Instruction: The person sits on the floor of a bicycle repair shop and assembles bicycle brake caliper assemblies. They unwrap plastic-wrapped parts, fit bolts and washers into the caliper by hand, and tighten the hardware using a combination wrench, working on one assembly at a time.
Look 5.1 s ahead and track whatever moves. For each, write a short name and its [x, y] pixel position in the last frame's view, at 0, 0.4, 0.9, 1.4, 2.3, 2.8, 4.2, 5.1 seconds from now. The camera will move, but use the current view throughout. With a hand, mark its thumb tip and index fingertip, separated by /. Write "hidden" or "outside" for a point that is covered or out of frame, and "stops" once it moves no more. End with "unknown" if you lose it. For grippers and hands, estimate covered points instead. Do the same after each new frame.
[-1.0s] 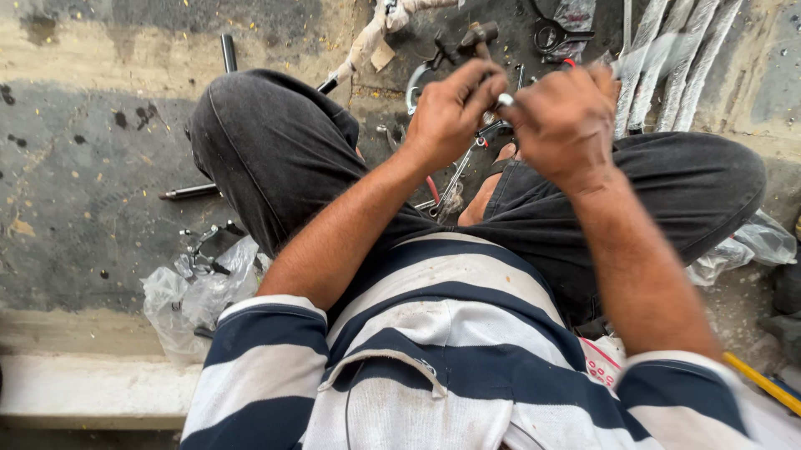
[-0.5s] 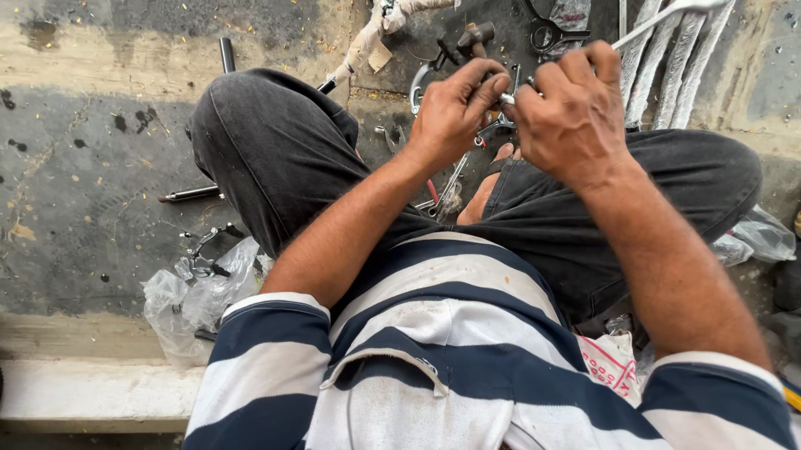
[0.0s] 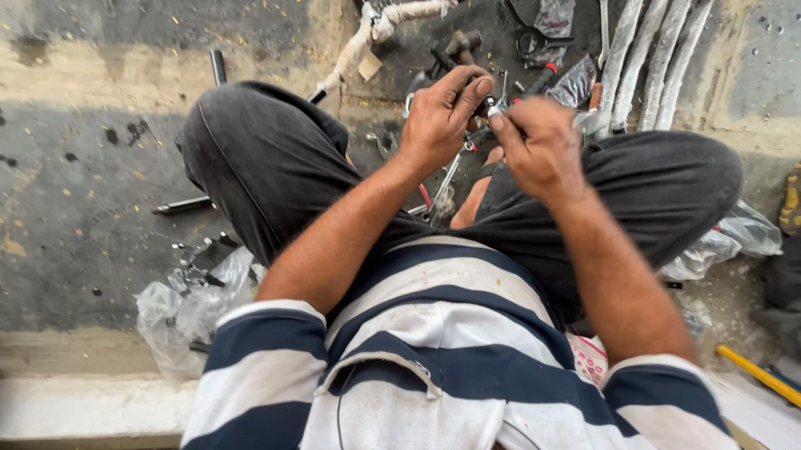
silver combination wrench: [553, 117] [582, 88] [570, 124] [578, 96] [575, 119] [509, 156] [496, 125] [494, 108]
black brake caliper assembly: [486, 108] [485, 117] [487, 121] [490, 122] [493, 123] [468, 107] [465, 78] [467, 63]
left hand: [488, 85]/[487, 83] [492, 103]/[486, 102] [491, 103]/[486, 105] [494, 110]/[483, 109] [496, 117]/[490, 121] [455, 66]/[475, 86] [453, 67]/[460, 50] [456, 56]/[466, 41]
right hand: [491, 118]/[500, 129] [490, 131]/[511, 133] [492, 136]/[504, 140] [489, 141]/[509, 143] [482, 147]/[499, 146] [468, 137]/[477, 117] [472, 100]/[476, 96] [474, 79]/[477, 82]

